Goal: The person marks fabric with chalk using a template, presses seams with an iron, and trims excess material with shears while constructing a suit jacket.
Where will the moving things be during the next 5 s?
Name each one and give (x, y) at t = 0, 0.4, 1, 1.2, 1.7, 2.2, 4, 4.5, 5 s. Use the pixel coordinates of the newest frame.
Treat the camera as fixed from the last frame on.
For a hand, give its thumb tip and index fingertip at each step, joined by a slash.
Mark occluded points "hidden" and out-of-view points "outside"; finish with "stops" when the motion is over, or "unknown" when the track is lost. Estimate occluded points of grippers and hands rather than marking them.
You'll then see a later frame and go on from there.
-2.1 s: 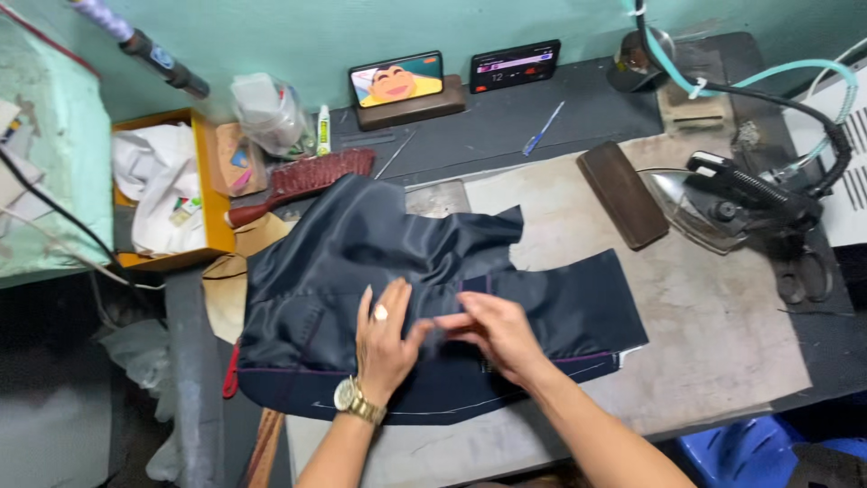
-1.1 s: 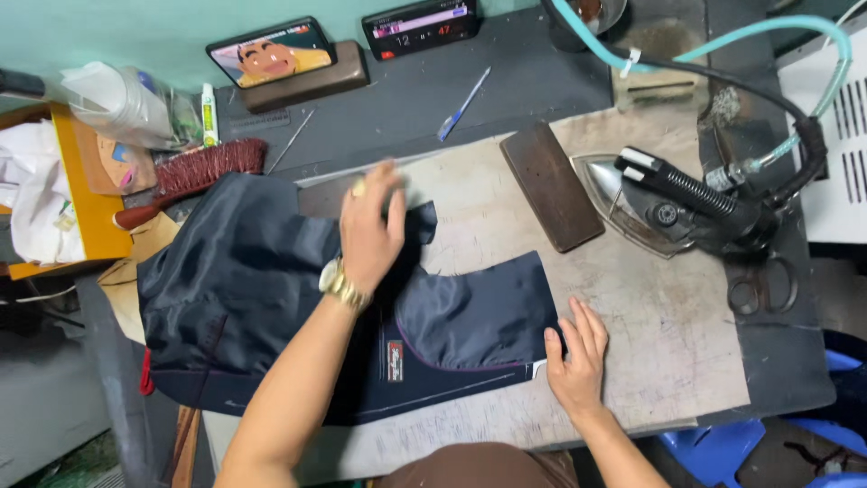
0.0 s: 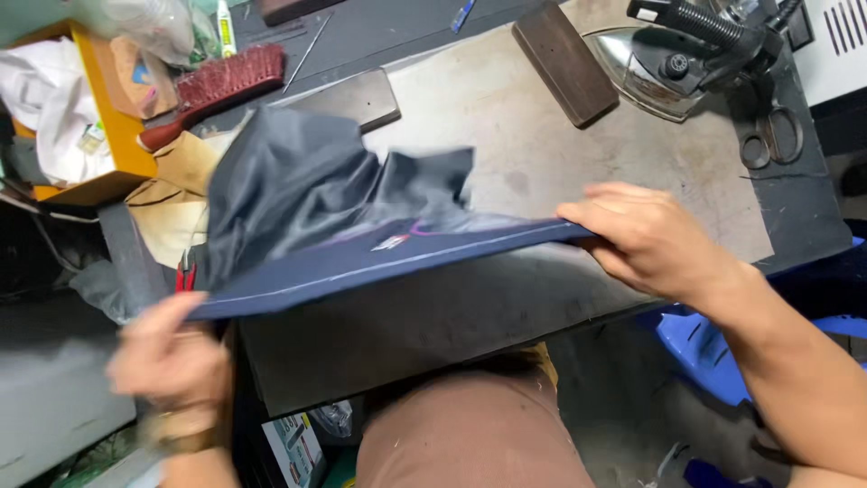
navy jacket front panel: (359, 224) (297, 312) (304, 258) (321, 248) (332, 240) (308, 232) (328, 234) (400, 272) (400, 272)
steam iron: (684, 57) (684, 57) (684, 57) (684, 57) (684, 57) (684, 57) (684, 57) (680, 53) (630, 132)
brown wooden block: (352, 103) (352, 103) (352, 103) (336, 108) (338, 111) (403, 194) (400, 215) stops
dark brown wooden block: (565, 65) (565, 65) (565, 65) (565, 65) (565, 65) (565, 65) (530, 53) (540, 68) (540, 68)
thin metal rod: (308, 52) (308, 52) (308, 52) (308, 52) (308, 52) (308, 52) (308, 52) (314, 53) (471, 170)
right hand: (593, 243)/(558, 217) (535, 294)/(542, 302) (544, 220)/(559, 206) (530, 238)/(544, 224) (477, 261)/(470, 241) (441, 238)/(444, 220) (545, 118)/(528, 101) (655, 26)/(659, 17) (625, 142)/(621, 110)

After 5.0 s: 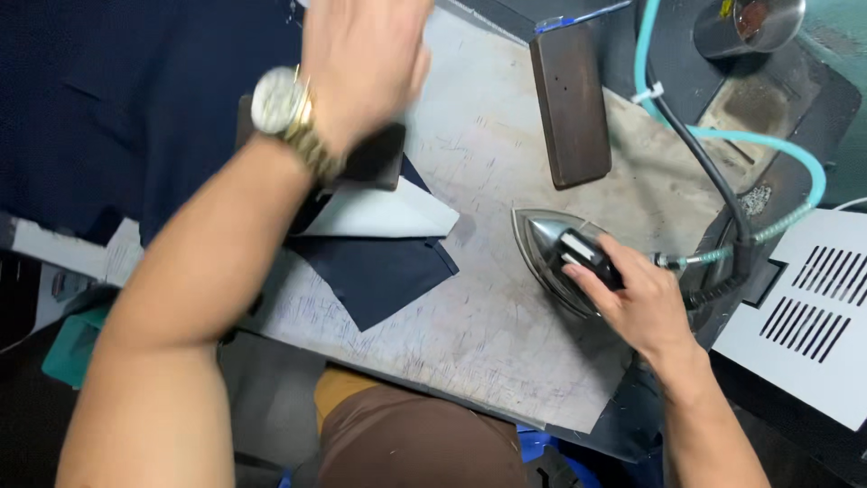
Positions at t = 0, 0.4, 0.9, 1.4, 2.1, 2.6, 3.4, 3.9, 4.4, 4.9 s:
steam iron: (589, 264) (579, 258) (520, 272) (558, 266) (577, 264) (577, 264) (577, 264) (554, 262) (537, 274) (526, 272)
thin metal rod: (434, 168) (470, 355) (457, 358) (415, 338) (405, 284) (411, 282) (416, 293) stops
left hand: (398, 65)/(386, 56) (443, 361)/(451, 365) (452, 366)/(444, 377) (417, 352)/(415, 353) (395, 297)/(404, 285) (399, 300)/(411, 285) (404, 311)/(417, 295) stops
right hand: (577, 276)/(599, 247) (610, 316)/(595, 247) (493, 297)/(515, 265) (533, 286)/(559, 256) (452, 278)/(454, 283) (450, 285)/(449, 286) (478, 311)/(474, 304) (540, 281)/(566, 250) (523, 306)/(545, 271) (508, 307)/(534, 276)

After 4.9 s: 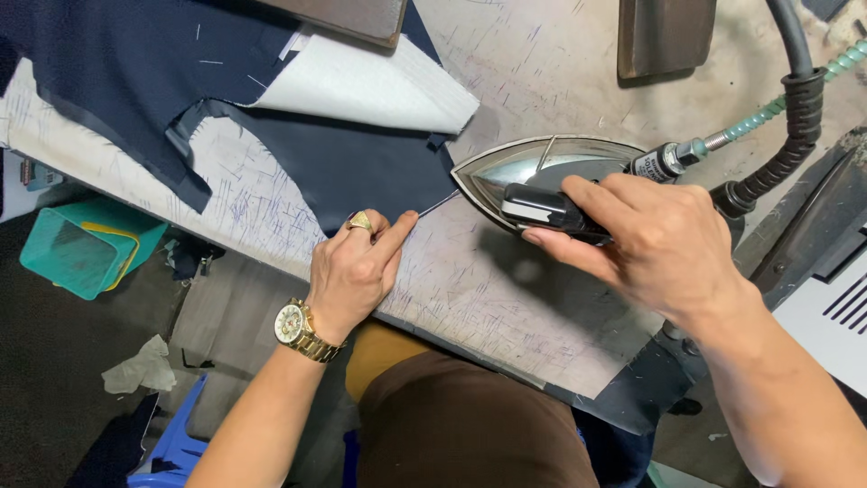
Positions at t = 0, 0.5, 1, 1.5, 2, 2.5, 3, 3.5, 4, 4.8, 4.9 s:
steam iron: (566, 192) (563, 184) (552, 166) (555, 177) (555, 176) (580, 195) (551, 174) (569, 191) (571, 184) (617, 216) (644, 213)
thin metal rod: (415, 217) (414, 219) (415, 217) (415, 218) (415, 227) (413, 217) (412, 218) (410, 216) (409, 216) (483, 279) (486, 279)
left hand: (391, 233)/(413, 214) (387, 232)/(410, 214) (391, 234)/(412, 215) (386, 234)/(410, 216) (387, 239)/(410, 223) (392, 228)/(405, 213) (393, 229)/(407, 211) (385, 232)/(404, 214) (383, 233)/(406, 215) (465, 277)/(486, 271) (471, 263)/(485, 257)
right hand: (534, 237)/(577, 198) (532, 226)/(566, 183) (512, 209)/(548, 161) (522, 219)/(560, 179) (520, 231)/(567, 192) (539, 255)/(578, 206) (492, 222)/(542, 182) (536, 250)/(565, 200) (548, 224)/(586, 184) (585, 276)/(620, 230) (614, 264)/(648, 226)

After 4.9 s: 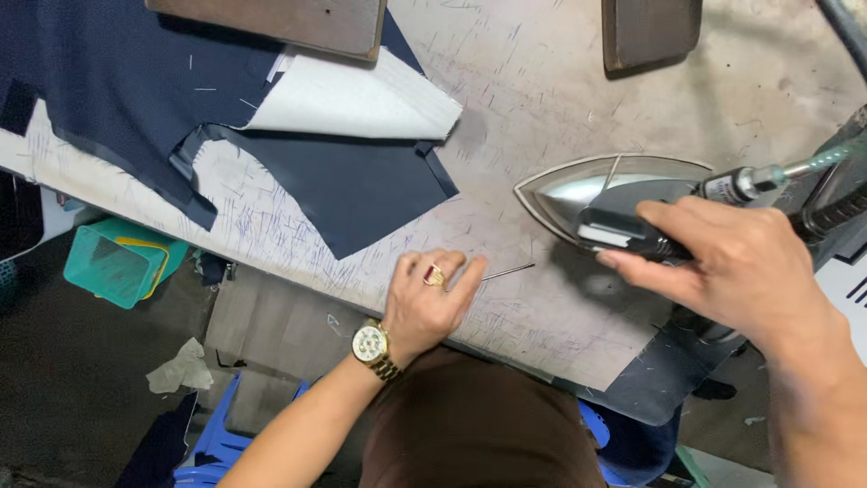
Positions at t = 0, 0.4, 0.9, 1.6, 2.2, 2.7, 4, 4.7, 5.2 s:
steam iron: (627, 210) (671, 203) (613, 182) (613, 182) (613, 182) (611, 178) (586, 204) (574, 212) (566, 187)
thin metal rod: (481, 279) (476, 279) (472, 288) (414, 221) (385, 236) stops
left hand: (466, 264)/(479, 257) (433, 207)/(445, 185) (453, 293)/(456, 297) (400, 233)/(392, 222) (410, 220)/(420, 210) stops
right hand: (607, 259)/(641, 219) (648, 223)/(689, 196) (532, 248)/(573, 224) (458, 274)/(448, 275) (593, 251)/(585, 252) (595, 197)/(618, 143) (563, 252)/(589, 204) (556, 271)/(571, 218) (542, 235)/(567, 185)

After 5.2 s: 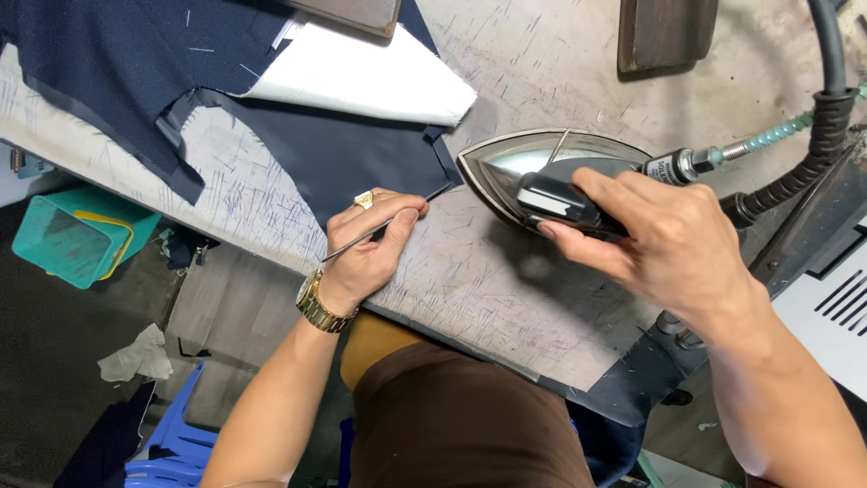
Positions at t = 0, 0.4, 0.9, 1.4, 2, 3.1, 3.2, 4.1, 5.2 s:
navy jacket front panel: (210, 68) (210, 68) (210, 68) (210, 68) outside outside outside outside outside
steam iron: (572, 187) (564, 194) (597, 202) (691, 220) (686, 231) stops
brown wooden block: (336, 14) (336, 14) (336, 14) (336, 14) outside outside outside outside hidden
thin metal rod: (386, 224) (385, 224) (423, 214) (544, 292) stops
left hand: (410, 207)/(421, 204) (409, 206)/(422, 205) (422, 235)/(435, 234) (452, 188)/(495, 177) outside outside outside (383, 128)/(413, 133) (344, 202)/(353, 164)
right hand: (550, 233)/(579, 184) (536, 245)/(562, 193) (577, 246)/(604, 194) (700, 215)/(751, 194) (475, 85)/(481, 67) (369, 239)/(376, 224) (339, 261)/(345, 251) (343, 232)/(373, 224) (433, 273)/(440, 261)

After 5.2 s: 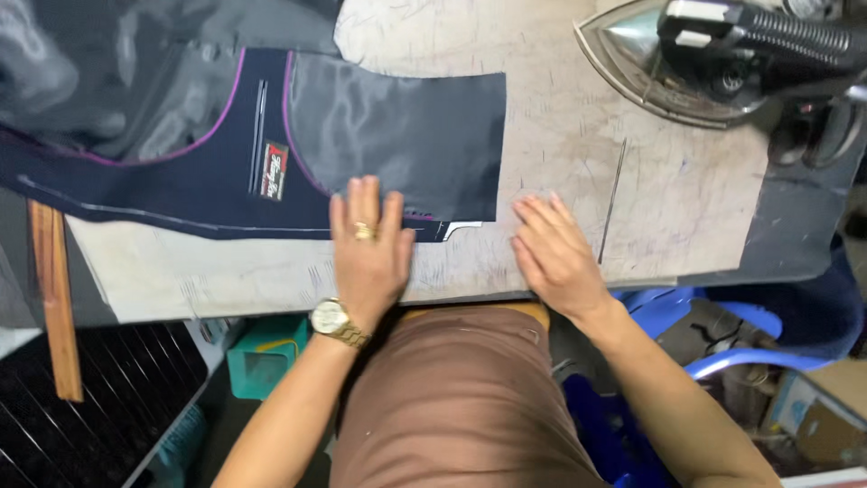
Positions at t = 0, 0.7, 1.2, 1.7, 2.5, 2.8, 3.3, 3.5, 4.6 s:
navy jacket front panel: (251, 129) (279, 160) (309, 177) (305, 181) (271, 179) (283, 167) (283, 167) (283, 167) (319, 188)
thin metal rod: (612, 201) (612, 201) (612, 201) (612, 201) (612, 201) (612, 201) (631, 229) (627, 204) (298, 254)
left hand: (411, 230)/(400, 199) (482, 238)/(477, 216) (375, 203)/(364, 209) (399, 216)/(390, 216) (467, 219)/(462, 207) (438, 278)/(439, 288) (533, 264)/(537, 256) (551, 258)/(556, 250) (354, 261)/(314, 235)
right hand: (508, 241)/(507, 229) (483, 220)/(479, 216) (421, 209)/(411, 196) (419, 212)/(406, 199) (429, 211)/(417, 202) (477, 219)/(468, 206) (635, 219)/(654, 199) (629, 222)/(637, 203) (417, 221)/(413, 207)

